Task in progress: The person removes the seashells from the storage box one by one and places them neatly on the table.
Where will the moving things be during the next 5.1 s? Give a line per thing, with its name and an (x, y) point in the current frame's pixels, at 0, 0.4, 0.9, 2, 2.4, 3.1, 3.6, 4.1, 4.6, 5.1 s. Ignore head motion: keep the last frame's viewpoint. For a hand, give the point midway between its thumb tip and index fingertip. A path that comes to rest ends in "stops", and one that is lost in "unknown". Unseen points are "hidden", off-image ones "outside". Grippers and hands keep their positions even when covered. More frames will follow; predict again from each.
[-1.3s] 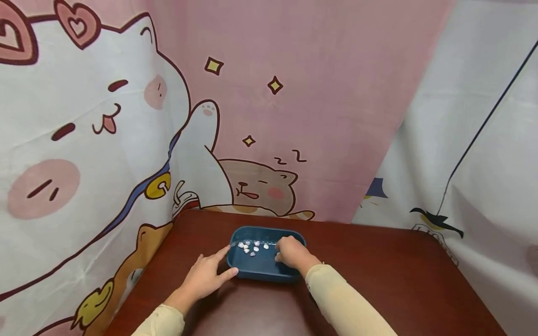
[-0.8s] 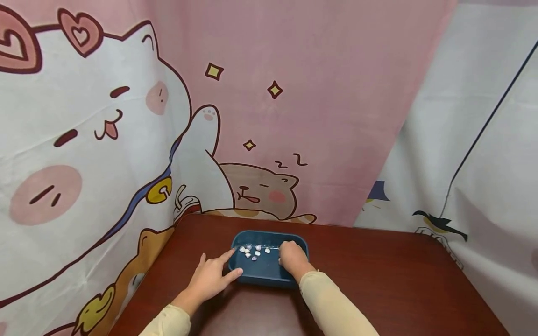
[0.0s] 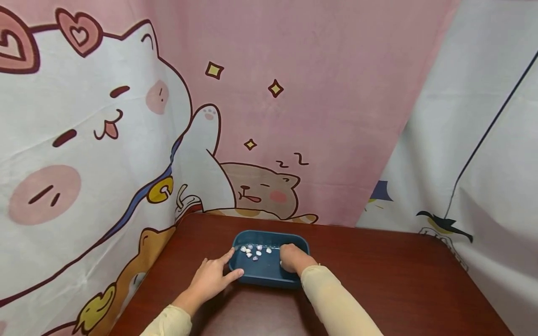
small white seashell: (281, 262) (281, 263) hidden (300, 250) (321, 274) stops
right hand: (287, 260) (286, 264) (285, 267) (304, 248) (326, 269) (323, 269) (322, 241) (272, 253) (279, 266) (281, 267)

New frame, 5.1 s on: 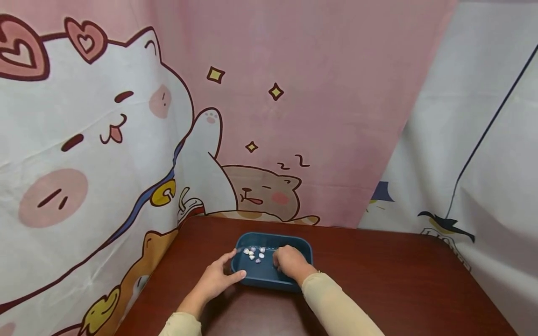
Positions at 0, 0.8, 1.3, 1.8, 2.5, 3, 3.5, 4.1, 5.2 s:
right hand: (283, 268) (280, 267) (277, 267) (285, 270) (283, 261) (333, 258) (333, 272) stops

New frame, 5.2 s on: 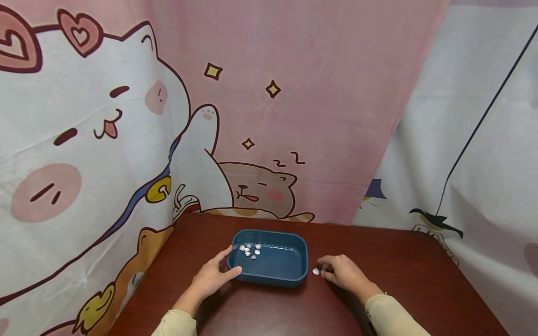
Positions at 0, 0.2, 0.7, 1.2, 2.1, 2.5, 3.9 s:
right hand: (326, 271) (326, 271) (326, 273) (317, 237) (262, 268) (258, 266) (270, 266)

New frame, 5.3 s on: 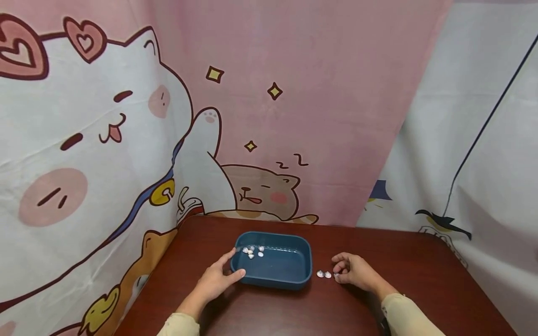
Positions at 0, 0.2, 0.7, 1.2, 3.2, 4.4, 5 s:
right hand: (339, 272) (338, 271) (338, 273) (338, 273) (269, 265) (276, 270) (272, 267)

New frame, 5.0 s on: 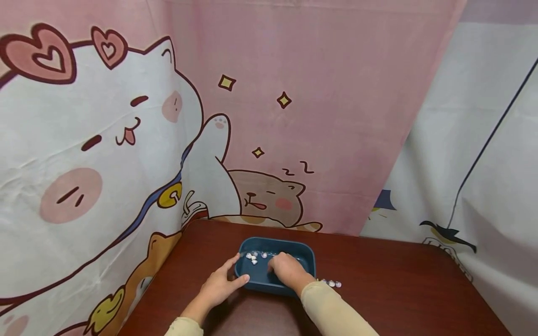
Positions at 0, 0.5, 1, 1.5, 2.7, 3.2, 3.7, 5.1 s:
small white seashell: hidden hidden hidden (275, 270) (347, 283) stops
right hand: (276, 272) (279, 272) (280, 276) (278, 271) (349, 278) (348, 279) (347, 280) (269, 257)

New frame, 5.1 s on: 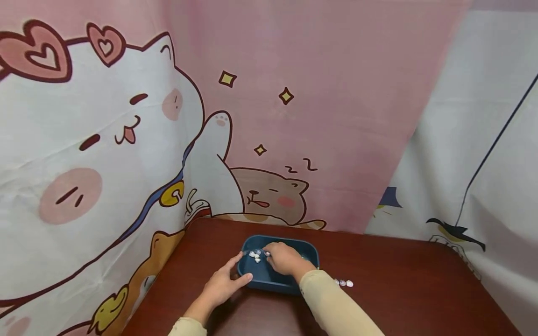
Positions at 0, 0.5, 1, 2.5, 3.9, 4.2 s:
small pale lilac seashell: (268, 254) hidden hidden hidden (290, 256) (342, 253)
right hand: (272, 256) (274, 256) (275, 261) (287, 270) (293, 256) (344, 254)

